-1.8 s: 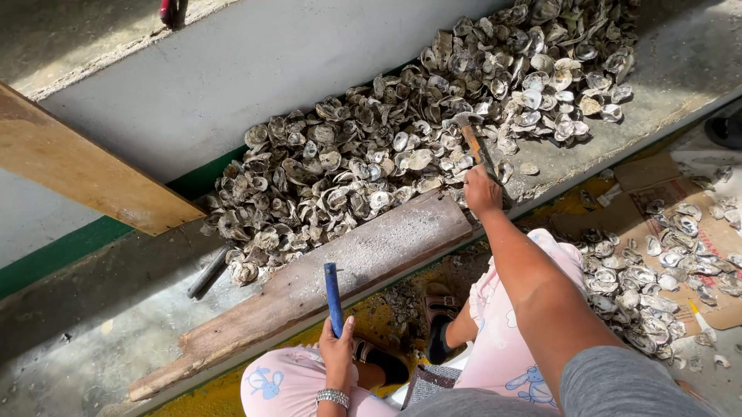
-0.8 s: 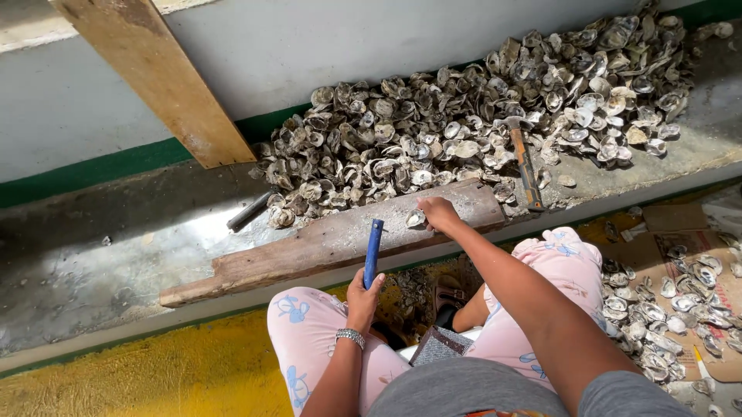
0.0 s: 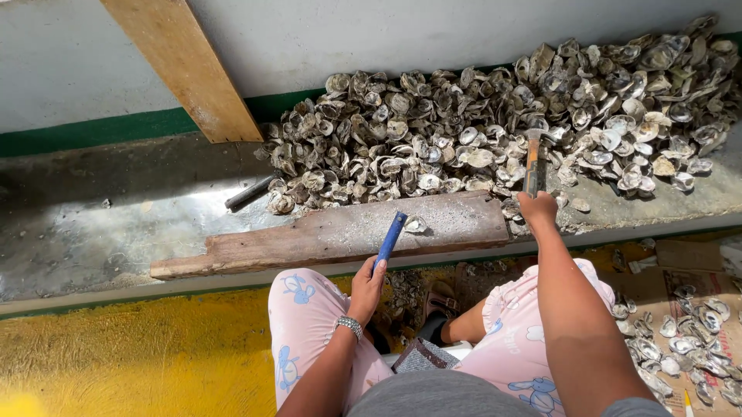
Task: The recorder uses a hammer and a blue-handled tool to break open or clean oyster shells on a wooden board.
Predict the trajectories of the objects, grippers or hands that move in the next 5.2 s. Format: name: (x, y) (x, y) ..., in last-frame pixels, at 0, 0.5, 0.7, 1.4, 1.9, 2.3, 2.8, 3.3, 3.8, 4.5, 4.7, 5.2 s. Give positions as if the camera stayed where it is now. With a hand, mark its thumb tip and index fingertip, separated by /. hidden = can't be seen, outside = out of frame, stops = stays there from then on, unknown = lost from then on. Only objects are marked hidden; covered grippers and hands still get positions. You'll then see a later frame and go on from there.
blue-handled punch tool: (390, 241) (391, 236) (391, 237) (395, 239) (407, 254) (412, 252) (388, 219) (411, 223) (364, 228) (329, 236) (331, 229) (327, 229)
claw hammer with orange and black handle: (534, 169) (490, 200) (462, 227) (468, 207) (457, 210) stops
oyster shell: (415, 226) (415, 226) (415, 226) (415, 226) (438, 239) (439, 236) (504, 221) (593, 310) (608, 334) hidden hidden hidden
left hand: (384, 262)/(387, 262) (383, 254)/(381, 251) (383, 254)/(380, 253) (384, 257)/(383, 257) (393, 273)/(391, 268) (397, 273)/(396, 269) (380, 258)/(393, 256) (405, 256)/(418, 254) (359, 257)/(373, 256) (325, 251)/(342, 248) (327, 245)/(344, 242) (323, 242)/(340, 241)
right hand: (520, 195)/(527, 204) (492, 250)/(497, 239) (472, 283)/(483, 260) (462, 233)/(467, 238) (435, 241)/(434, 227) (438, 234)/(435, 220) (507, 220)/(506, 207) (596, 309)/(592, 300) (601, 332)/(611, 322) (638, 339)/(640, 342) (585, 283)/(583, 280) (494, 180)/(487, 169)

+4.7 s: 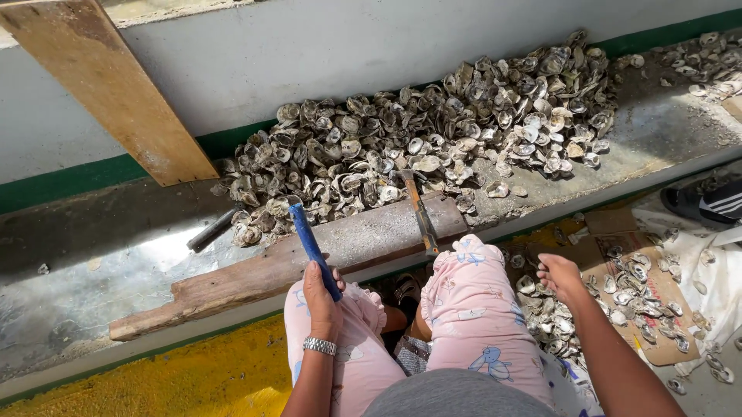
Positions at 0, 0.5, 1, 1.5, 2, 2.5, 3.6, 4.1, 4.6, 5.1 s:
blue-handled punch tool: (312, 247) (307, 249) (307, 248) (351, 233) (362, 235) (366, 231) (365, 240) (366, 238) (362, 237) (369, 240)
claw hammer with orange and black handle: (420, 211) (420, 211) (420, 211) (412, 201) (415, 198) (411, 234) (404, 240) (418, 204) (412, 210) (416, 213)
oyster shell: hidden (444, 167) (430, 157) (381, 223) (381, 223) (381, 223) (381, 223) (381, 223) (381, 223) (391, 220)
left hand: (311, 262)/(327, 258) (306, 262)/(321, 258) (303, 260)/(318, 257) (347, 253)/(354, 264) (354, 252)/(358, 257) (355, 252)/(354, 250) (357, 259)/(352, 263) (358, 258)/(353, 262) (362, 257)/(357, 258) (366, 263)/(357, 260)
right hand: (541, 257)/(539, 256) (448, 182)/(440, 173) (433, 175)/(436, 156) (401, 229)/(402, 211) (416, 217)/(422, 222) (427, 267)/(431, 249) (418, 274)/(423, 256) (411, 230)/(422, 226) (398, 245)/(421, 226) (389, 215)/(392, 211)

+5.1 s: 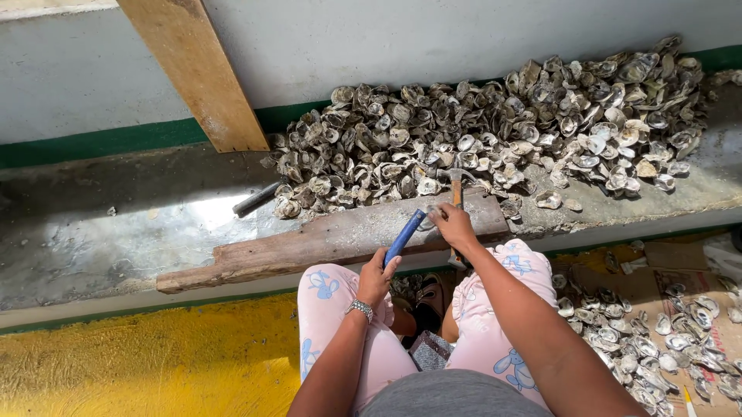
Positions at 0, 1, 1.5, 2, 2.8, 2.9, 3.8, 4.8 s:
blue-handled punch tool: (405, 235) (372, 221) (366, 223) stops
oyster shell: (430, 218) (669, 287) hidden hidden hidden hidden hidden hidden
oyster shell: (548, 200) (548, 200) (548, 200) (547, 196) (599, 275) (629, 313) hidden hidden
left hand: (398, 257)/(390, 252) (371, 242)/(374, 244) (366, 243)/(371, 245) stops
right hand: (428, 214)/(432, 211) (681, 293)/(689, 291) (554, 258)/(552, 255) (551, 209)/(575, 194) (610, 292)/(614, 291) (627, 322)/(629, 337) (431, 164)/(431, 165) (512, 195)/(512, 190)

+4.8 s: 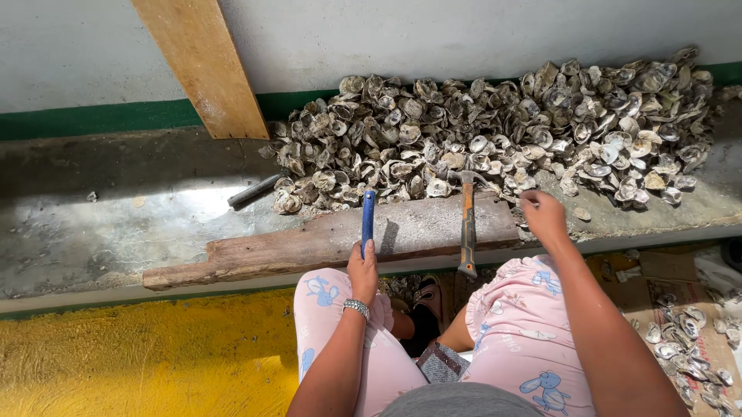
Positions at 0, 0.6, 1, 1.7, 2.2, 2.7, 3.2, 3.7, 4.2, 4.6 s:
blue-handled punch tool: (368, 221) (373, 220) (382, 221) (398, 225) (402, 229) (403, 231) (406, 230) (420, 242) (426, 242) (365, 220)
claw hammer with orange and black handle: (468, 222) (468, 222) (468, 222) (480, 207) (464, 235) (454, 233) (476, 219) (470, 213) stops
oyster shell: hidden (428, 188) (417, 218) (423, 222) (423, 222) (423, 222) (423, 222) (448, 233) (456, 233) (467, 233)
left hand: (370, 240)/(372, 243) (375, 239)/(373, 241) (380, 240)/(378, 241) (391, 245)/(389, 247) (395, 249)/(389, 246) (396, 249)/(386, 246) (397, 252)/(391, 250) (408, 262)/(402, 257) (410, 263)/(406, 256) (375, 244)/(369, 244)
right hand: (524, 201)/(523, 196) (436, 184)/(434, 174) (422, 210)/(422, 200) (469, 224)/(475, 215) (468, 262)/(474, 243) (458, 256)/(464, 240) (469, 220)/(487, 206) (445, 228)/(443, 229) (451, 228)/(451, 225) (473, 230)/(475, 224)

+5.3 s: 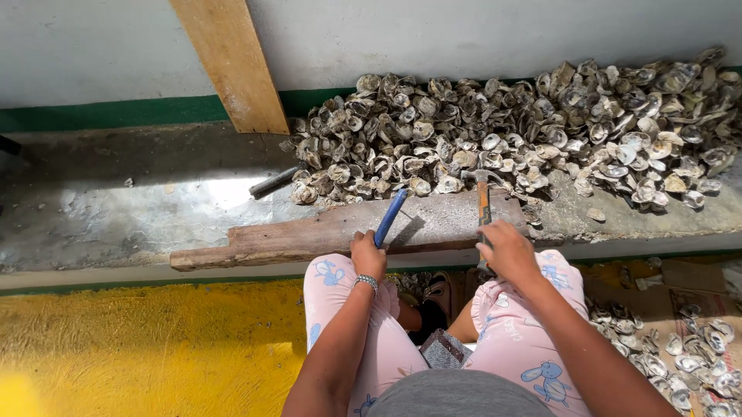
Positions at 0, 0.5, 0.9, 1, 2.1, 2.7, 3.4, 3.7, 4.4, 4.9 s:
blue-handled punch tool: (391, 217) (389, 221) (391, 225) (366, 213) (306, 221) (341, 217) (405, 220) (399, 219) (399, 221) (380, 224)
left hand: (383, 247)/(375, 237) (383, 251)/(373, 240) (382, 251)/(373, 238) (368, 238)/(355, 228) (334, 238)/(313, 234) (356, 238)/(338, 232) (405, 237)/(402, 244) (401, 236)/(399, 241) (400, 239)/(396, 240) (387, 241)/(387, 250)
right hand: (479, 247)/(481, 229) (450, 249)/(448, 219) (448, 247)/(449, 219) (447, 248)/(448, 219) (446, 240)/(452, 216) (447, 245)/(454, 220) (473, 168)/(478, 154) (472, 168)/(478, 152) (476, 174)/(473, 170) (634, 357)/(638, 355)

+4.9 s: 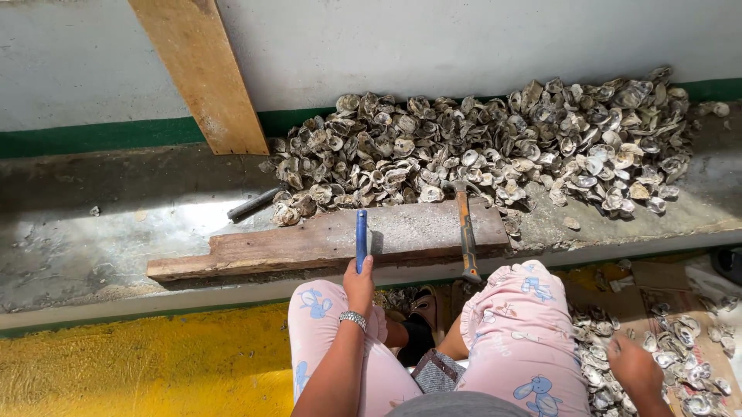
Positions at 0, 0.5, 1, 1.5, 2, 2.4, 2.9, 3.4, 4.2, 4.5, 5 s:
blue-handled punch tool: (362, 240) (359, 239) (361, 236) (361, 233) (364, 230) (357, 232) (376, 233) (379, 234) (397, 241) (398, 242) (399, 247)
claw hammer with orange and black handle: (467, 232) (467, 232) (467, 232) (467, 232) (467, 232) (467, 232) (467, 232) (467, 232) (465, 210) (470, 231) (448, 245)
oyster shell: hidden hidden hidden (411, 144) (431, 205) (423, 231) (431, 231) (411, 229) stops
left hand: (370, 256)/(370, 265) (369, 255)/(368, 263) (372, 253)/(368, 258) (372, 251)/(370, 255) (374, 252)/(369, 256) (363, 252)/(366, 259) (380, 252)/(381, 259) (378, 254)/(381, 261) (391, 259)/(386, 257) stops
right hand: (610, 345)/(613, 343) (571, 257)/(574, 254) (409, 157)/(408, 136) (415, 153)/(415, 142) (438, 218)/(439, 207) (435, 234)/(427, 233) (429, 241)/(426, 228) (430, 231)/(427, 212) (455, 224)/(466, 214) (463, 254)/(475, 224) (451, 263)/(454, 238)

